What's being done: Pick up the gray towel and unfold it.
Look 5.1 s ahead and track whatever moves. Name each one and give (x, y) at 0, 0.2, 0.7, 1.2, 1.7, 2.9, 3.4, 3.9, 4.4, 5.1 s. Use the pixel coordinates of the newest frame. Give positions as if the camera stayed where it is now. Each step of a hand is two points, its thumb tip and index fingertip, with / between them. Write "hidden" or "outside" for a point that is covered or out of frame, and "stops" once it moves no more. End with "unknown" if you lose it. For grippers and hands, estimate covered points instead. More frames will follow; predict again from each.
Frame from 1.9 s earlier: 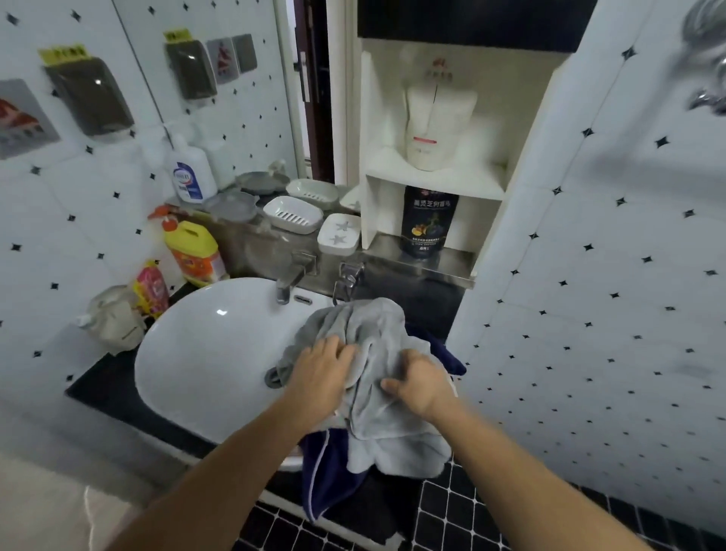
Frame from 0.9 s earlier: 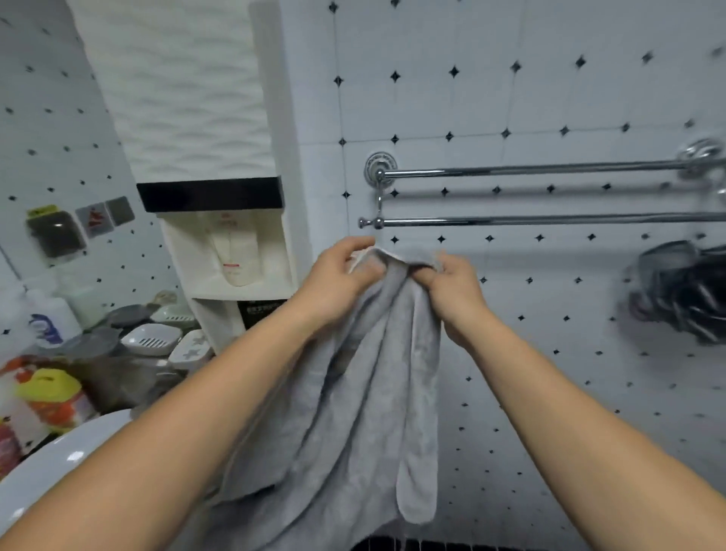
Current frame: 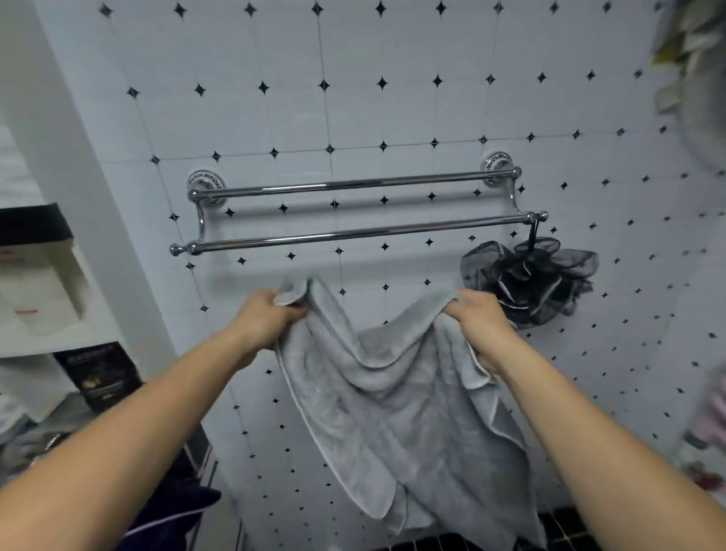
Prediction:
gray towel: (406, 415) (398, 412) (332, 403) (330, 409) (313, 373) (339, 447) (319, 469) (293, 430) (329, 454) (324, 445)
left hand: (309, 307)/(306, 309) (363, 346)/(349, 321) (333, 278)/(335, 271) (292, 270)/(296, 266) (216, 175)/(217, 179) (207, 321)/(202, 326) (218, 348)/(219, 349) (300, 320)/(310, 328) (249, 320)/(251, 328) (313, 356)/(320, 341)
right hand: (439, 310)/(433, 310) (391, 271)/(389, 276) (341, 333)/(348, 300) (333, 298)/(340, 290) (424, 450)/(427, 443) (446, 311)/(444, 316) (408, 355)/(421, 368) (291, 317)/(323, 329) (382, 336)/(384, 357) (304, 327)/(323, 364)

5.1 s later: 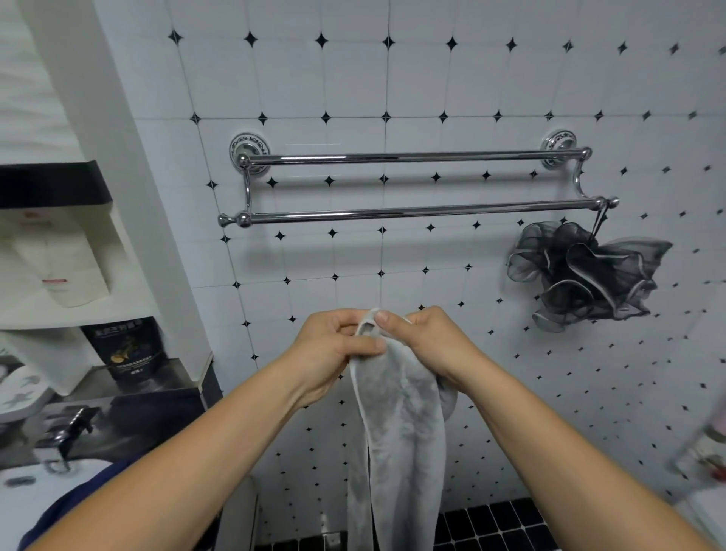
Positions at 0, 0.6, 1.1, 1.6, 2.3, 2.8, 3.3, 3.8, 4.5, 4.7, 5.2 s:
gray towel: (399, 437) (387, 457) (371, 451) (369, 422) (357, 423) (359, 412) (367, 429) (363, 443) (366, 430) (352, 428) (352, 407)
left hand: (384, 342)/(385, 326) (367, 349)/(364, 331) (352, 327)/(350, 318) (273, 322)/(273, 320) (263, 293)/(264, 294) (279, 296)/(279, 297) (249, 301)/(248, 301) (263, 343)/(268, 330) (264, 306)/(267, 311) (242, 300)/(247, 301) (256, 282)/(255, 284)
right hand: (374, 312)/(397, 352) (388, 334)/(396, 354) (369, 374)/(383, 379) (481, 346)/(492, 333) (481, 340)/(497, 331) (500, 339)/(504, 341) (486, 331)/(493, 339) (491, 346)/(484, 350) (474, 339)/(480, 333) (482, 342)/(477, 342) (476, 372)/(499, 378)

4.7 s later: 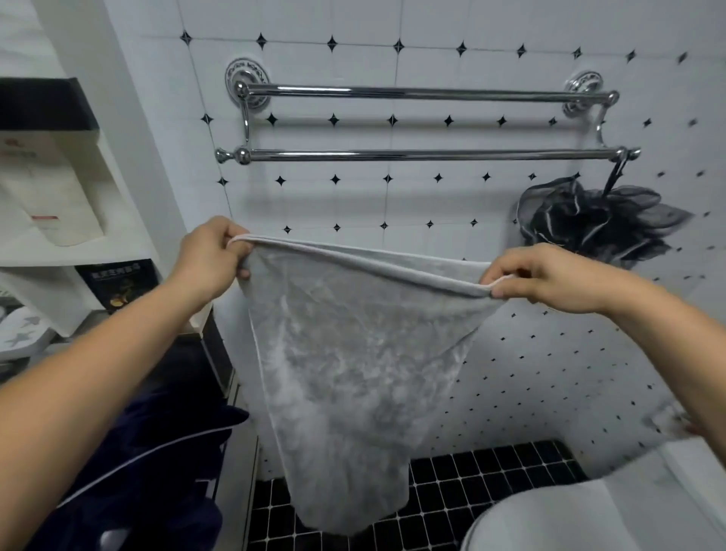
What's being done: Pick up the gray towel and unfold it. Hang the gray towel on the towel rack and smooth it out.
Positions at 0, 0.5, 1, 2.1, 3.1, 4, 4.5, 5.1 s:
gray towel: (354, 369) (355, 348) (366, 367) (356, 371) (340, 388) (348, 368) (382, 295) (417, 167)
left hand: (243, 243)/(248, 243) (257, 223)/(256, 225) (256, 242)/(256, 242) (225, 245)/(224, 247) (236, 249)/(236, 250) (246, 254)/(246, 252) (296, 232)/(300, 230) (322, 96)/(304, 81)
right hand: (488, 291)/(483, 291) (482, 317)/(505, 322) (488, 259)/(513, 261) (462, 305)/(485, 295) (472, 315)/(483, 306) (492, 276)/(508, 277) (498, 229)/(495, 230) (530, 77)/(528, 80)

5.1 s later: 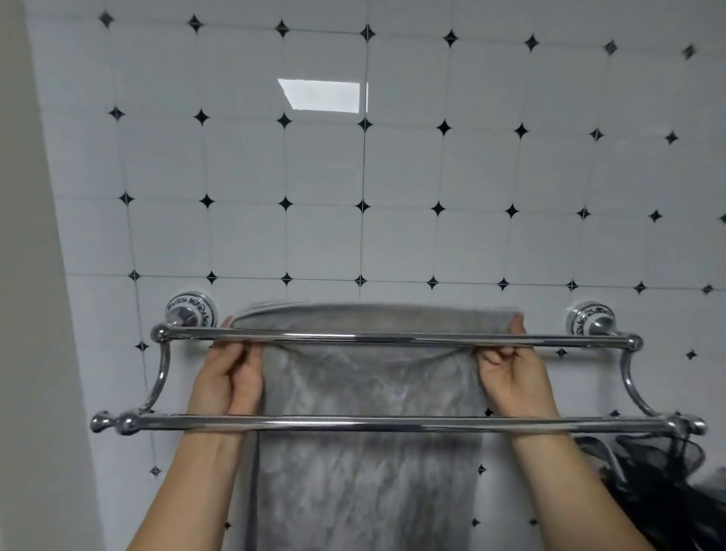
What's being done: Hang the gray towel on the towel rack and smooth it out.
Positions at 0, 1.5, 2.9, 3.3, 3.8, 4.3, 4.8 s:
gray towel: (369, 437) (361, 428) (347, 481) (356, 485) (345, 491) (327, 506) (328, 505)
left hand: (249, 345)/(235, 325) (256, 374)/(245, 405) (253, 482)/(250, 458) (233, 549)/(234, 528) (204, 505)/(213, 513) (166, 340)/(158, 351) (199, 372)/(206, 355)
right hand: (514, 322)/(514, 321) (499, 390)/(500, 422) (479, 444)/(484, 455) (496, 546)/outside outside (462, 339)/(462, 321) (488, 362)/(513, 353)

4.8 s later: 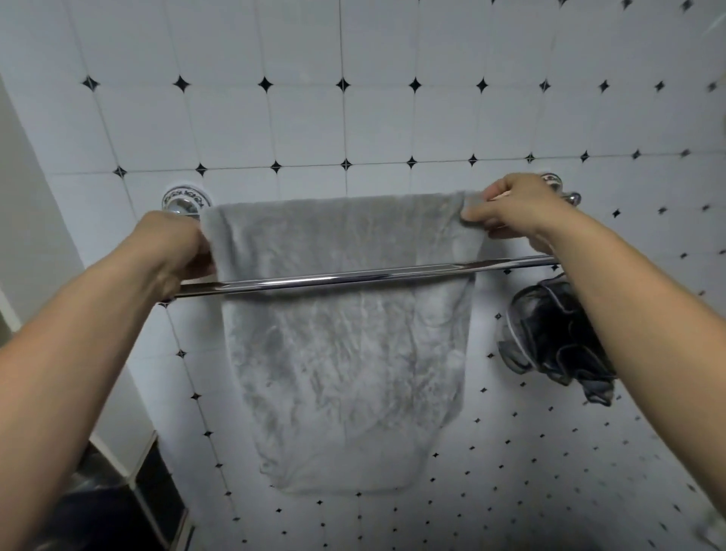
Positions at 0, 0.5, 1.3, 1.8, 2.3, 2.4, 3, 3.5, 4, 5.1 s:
gray towel: (344, 335) (355, 335) (370, 316) (376, 309) (366, 317) (361, 320) (336, 326) (344, 325) (348, 326) (359, 320)
left hand: (214, 251)/(219, 234) (242, 240)/(240, 227) (239, 229)/(239, 222) (230, 222)/(233, 218) (249, 208)/(231, 215) (246, 196)/(224, 215) (229, 216)/(217, 209) (222, 222)/(210, 221) (204, 186)/(186, 213) (227, 201)/(216, 212)
right hand: (462, 219)/(482, 207) (477, 200)/(471, 184) (466, 188)/(466, 186) (482, 190)/(474, 186) (500, 166)/(504, 185) (497, 188)/(510, 206) (469, 217)/(464, 203) (466, 201)/(480, 180) (472, 222)/(491, 206) (449, 198)/(449, 198)

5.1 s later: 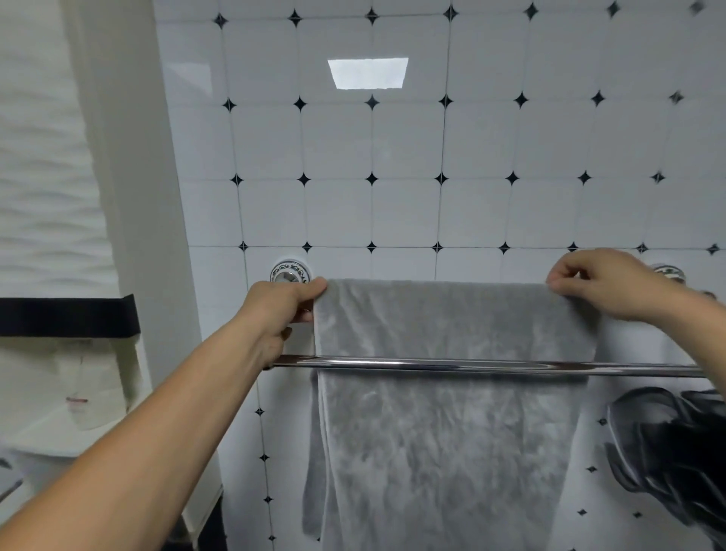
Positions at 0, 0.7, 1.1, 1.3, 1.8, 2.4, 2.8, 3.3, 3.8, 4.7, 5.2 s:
gray towel: (448, 415) (432, 412) (436, 414) (437, 408) (440, 419) (447, 414) (447, 415) (448, 416) (450, 415) (434, 402) (453, 396)
left hand: (331, 281)/(319, 290) (323, 273)/(309, 289) (339, 309)/(318, 299) (325, 296)/(315, 288) (336, 295)/(321, 295) (330, 285)/(321, 293) (335, 300)/(313, 302) (315, 400)/(309, 401) (350, 348)/(338, 357) outside outside
right hand: (549, 289)/(550, 291) (587, 315)/(586, 301) (572, 314)/(604, 295) (572, 322)/(595, 308) (581, 306)/(584, 287) (592, 298)/(593, 302) (586, 303)/(594, 298) (582, 438)/(585, 438) (548, 361)/(547, 362) outside outside

